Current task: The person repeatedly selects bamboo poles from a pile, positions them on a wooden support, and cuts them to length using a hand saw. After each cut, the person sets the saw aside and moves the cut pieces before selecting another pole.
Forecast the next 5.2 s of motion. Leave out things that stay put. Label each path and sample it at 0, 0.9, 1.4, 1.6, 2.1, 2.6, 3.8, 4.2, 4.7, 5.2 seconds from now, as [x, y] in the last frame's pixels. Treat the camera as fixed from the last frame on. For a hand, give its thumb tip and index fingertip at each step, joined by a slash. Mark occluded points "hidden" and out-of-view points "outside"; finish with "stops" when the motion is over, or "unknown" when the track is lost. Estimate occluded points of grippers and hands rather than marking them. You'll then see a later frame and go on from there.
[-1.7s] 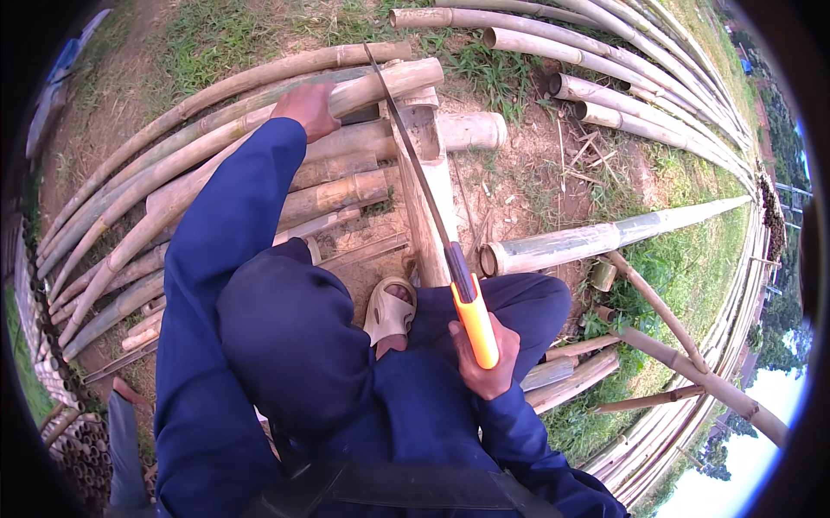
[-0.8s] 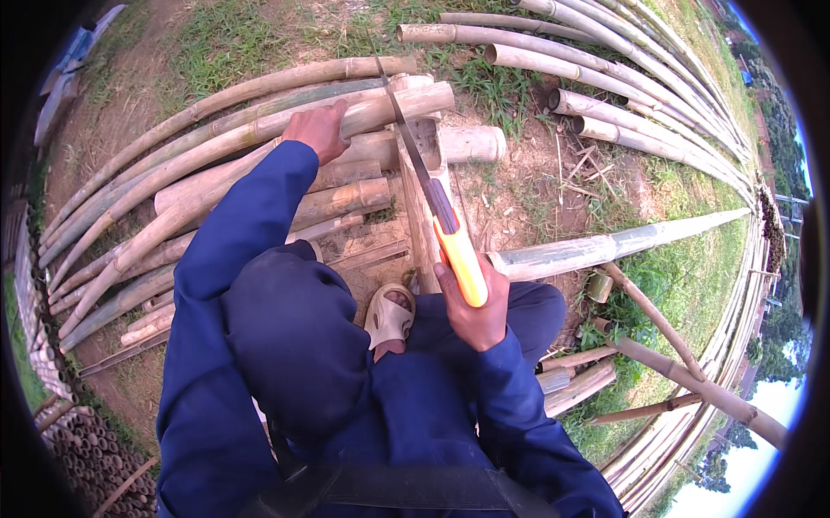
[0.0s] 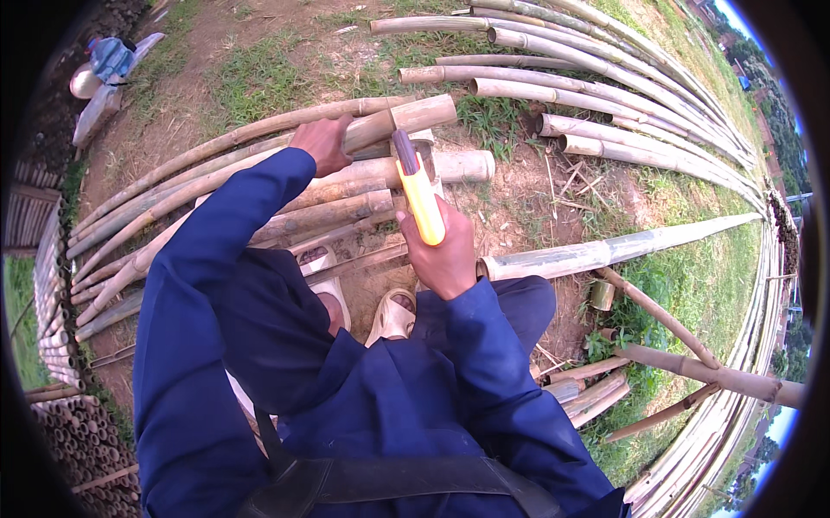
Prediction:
hand saw with orange-yellow handle: [406, 155] [404, 176] [411, 199] [416, 233] [414, 207] [411, 195] [416, 223] [416, 220] [413, 215] [412, 227]
tan bamboo pole: [175, 231] [214, 236] [216, 230] [209, 227] [218, 242] [224, 237] [202, 244] [218, 245] [213, 234] [214, 239]
left hand: [346, 157]/[347, 122] [354, 185]/[351, 156] [355, 184]/[350, 154] [347, 174]/[343, 152] [359, 195]/[355, 167] [355, 200]/[352, 171] [358, 202]/[363, 193] [371, 221]/[368, 191] [367, 202]/[364, 177] [375, 208]/[358, 188]
right hand: [408, 227]/[415, 223] [410, 261]/[418, 261] [414, 277]/[421, 270] [423, 307]/[428, 295] [419, 283]/[425, 276] [413, 278]/[419, 269] [423, 295]/[429, 286] [421, 295]/[426, 283] [421, 298]/[427, 277] [420, 310]/[427, 302]

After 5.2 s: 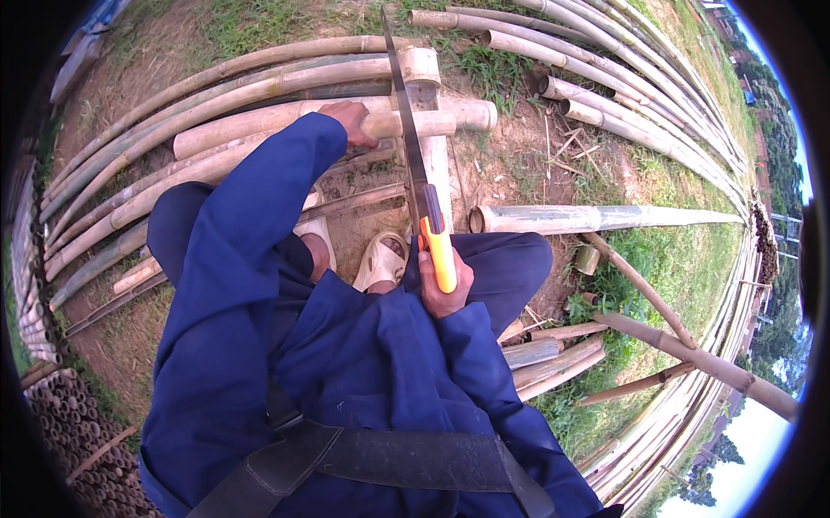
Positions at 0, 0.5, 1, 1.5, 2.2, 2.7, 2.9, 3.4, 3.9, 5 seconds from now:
hand saw with orange-yellow handle: [418, 166] [421, 174] [425, 195] [427, 202] [423, 200] [422, 192] [419, 167] [438, 164] [540, 169] [503, 180]
tan bamboo pole: [195, 176] [196, 174] [197, 171] [200, 167] [199, 167] [196, 167] [198, 167] [196, 166] [252, 158] [217, 187]
short bamboo offcut: hidden hidden hidden hidden hidden hidden hidden [413, 87] [413, 87] [390, 53]
left hand: [373, 145]/[355, 125] [368, 148]/[358, 123] [370, 146]/[356, 119] [369, 141]/[356, 111] [370, 145]/[358, 117] [372, 139]/[359, 110] [373, 143]/[364, 110] [368, 132]/[360, 109] [364, 149]/[358, 120] [372, 160]/[373, 129]
right hand: [420, 254]/[427, 246] [424, 269]/[429, 259] [432, 284]/[437, 270] [437, 292]/[441, 282] [426, 287]/[432, 286] [418, 276]/[424, 274] [416, 264]/[423, 267] [433, 248]/[440, 237] [484, 186]/[500, 185] [379, 84]/[404, 52]

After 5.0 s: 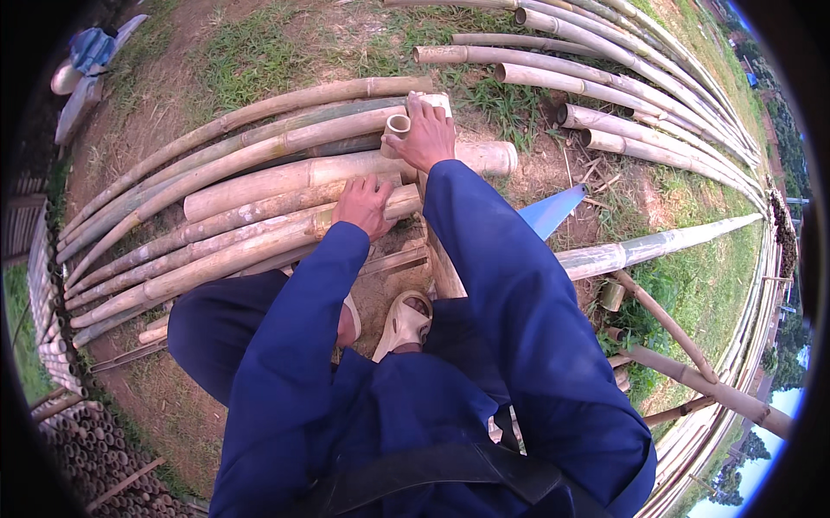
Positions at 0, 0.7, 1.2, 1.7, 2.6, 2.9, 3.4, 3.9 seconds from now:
tan bamboo pole: [233, 258] [262, 210] [247, 232] [276, 257] [182, 267] [215, 265] [194, 206] [209, 142]
short bamboo offcut: [397, 132] [632, 332] [565, 386] hidden hidden hidden hidden hidden
left hand: [390, 220]/[388, 188] [378, 199]/[369, 173] [378, 207]/[367, 171] [380, 238]/[373, 209] [186, 234]/[209, 216] [229, 227]/[239, 219] [221, 177]/[231, 180] [144, 231]/[116, 204]
right hand: [390, 137]/[414, 98] [610, 308]/[636, 298] [544, 379]/[575, 371] [484, 265]/[506, 228] [428, 186]/[417, 149] [446, 218]/[458, 181] [457, 185]/[469, 148] [430, 77]/[437, 43]

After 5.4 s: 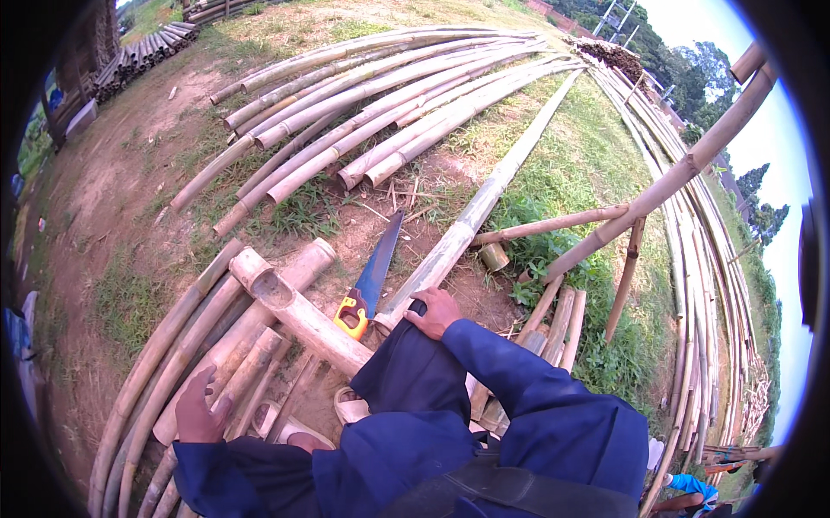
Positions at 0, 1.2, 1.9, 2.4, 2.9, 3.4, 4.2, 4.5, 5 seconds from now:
long pale bamboo pole: [357, 119] [357, 119] [354, 123] [390, 158] [426, 194] [450, 178] [291, 279] [282, 271] [299, 248]
left hand: [228, 396]/[210, 366] [243, 416]/[216, 378] [230, 448]/[206, 409] [243, 443]/[218, 405] [306, 341]/[288, 316] [404, 276]/[386, 263] [165, 508]/[151, 485] [143, 395]/[132, 376] [302, 277]/[284, 261]
right hand: [406, 313]/[414, 297] [295, 266]/[307, 258] [230, 209]/[246, 215] [282, 240]/[295, 241] [340, 287]/[346, 290] [357, 303]/[355, 302] [367, 335]/[367, 317] [392, 315]/[391, 292] [416, 315]/[421, 293]

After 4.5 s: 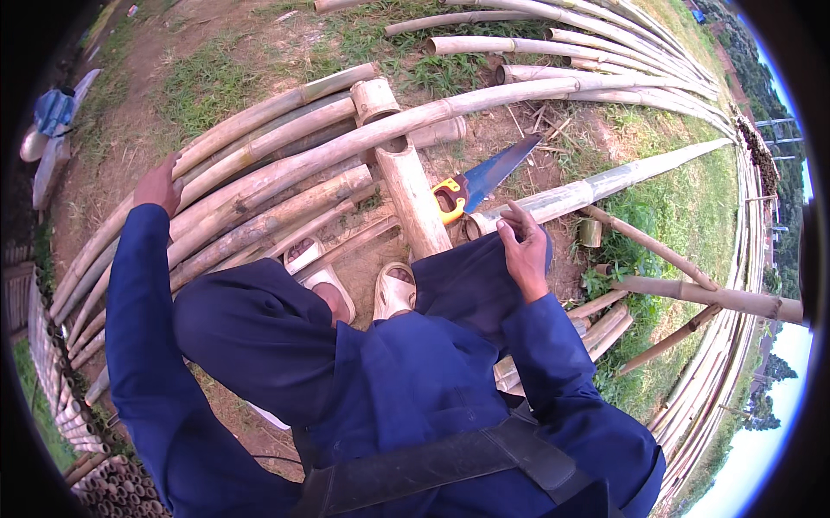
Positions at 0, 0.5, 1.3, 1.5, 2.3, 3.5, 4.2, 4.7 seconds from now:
long pale bamboo pole: [415, 118] [446, 107] [335, 139] [267, 163] [176, 298] stops
thin split bamboo measuring stick: [331, 259] [331, 259] [331, 259] [331, 259] [331, 259] [179, 285] [183, 256] [215, 225]
left hand: [178, 183]/[175, 159] [422, 136]/[412, 111] [325, 170]/[319, 143] [188, 240]/[187, 203] [260, 284]/[230, 273] [205, 251]/[207, 254] [198, 226]/[200, 217] [240, 212]/[228, 216]
right hand: [501, 225]/[510, 203] [516, 238]/[531, 222] [525, 237]/[535, 221] [520, 232]/[529, 216] [391, 237]/[381, 216] [366, 200]/[364, 179] [374, 148]/[373, 126] [369, 154]/[365, 134]

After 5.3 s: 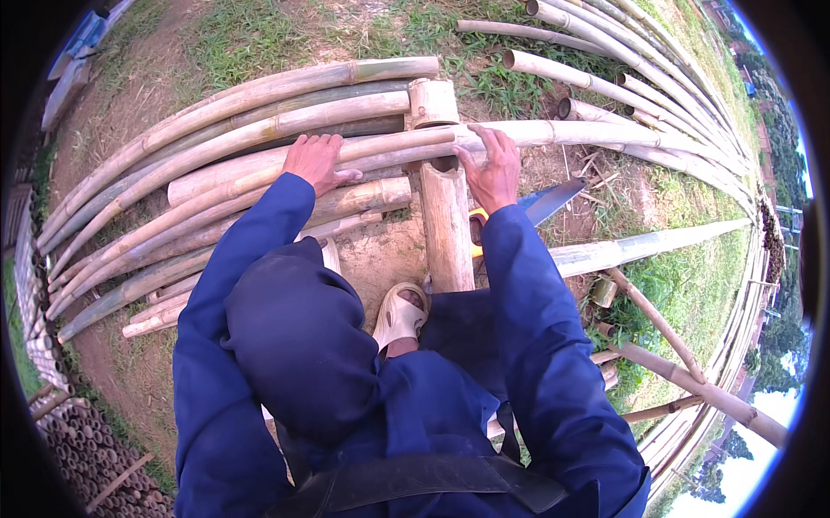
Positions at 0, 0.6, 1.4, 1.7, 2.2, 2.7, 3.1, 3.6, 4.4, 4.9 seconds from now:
hand saw with orange-yellow handle: [538, 207] [526, 212] [545, 205] [597, 242] [542, 168] [485, 161] [486, 153] [486, 105] [482, 138] [482, 134]
long pale bamboo pole: [447, 142] [489, 135] [473, 88] [486, 89] [477, 88] [474, 86] [478, 86] [483, 88] [486, 86] [478, 87]
thin split bamboo measuring stick: [259, 179] [248, 180] [226, 127] stops
left hand: [358, 176]/[337, 142] [346, 176]/[334, 151] [318, 128]/[313, 92] stops
right hand: [456, 156]/[468, 134] [465, 233]/[470, 223] [486, 223]/[499, 214] [582, 267]/[587, 267] [531, 259]/[526, 264] [471, 253]/[474, 239] [471, 241]/[473, 251] [463, 191]/[469, 205] [465, 224]/[468, 228] [471, 223]/[472, 223]

